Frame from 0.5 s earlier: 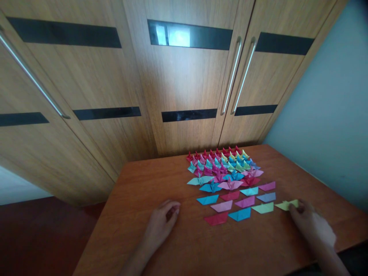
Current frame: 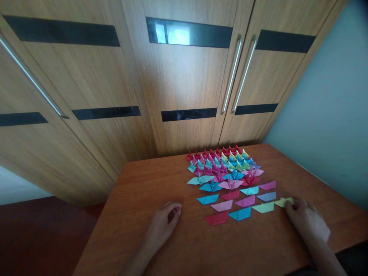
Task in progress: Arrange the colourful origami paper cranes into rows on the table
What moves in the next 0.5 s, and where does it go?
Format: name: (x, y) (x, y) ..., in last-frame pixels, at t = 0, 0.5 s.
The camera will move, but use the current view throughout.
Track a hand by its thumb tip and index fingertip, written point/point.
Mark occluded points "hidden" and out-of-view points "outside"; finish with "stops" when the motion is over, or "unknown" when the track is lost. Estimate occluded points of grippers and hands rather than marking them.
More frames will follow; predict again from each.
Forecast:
yellow origami paper boat: (285, 202) (277, 202)
right hand: (288, 201)/(292, 201) (278, 198)/(278, 196)

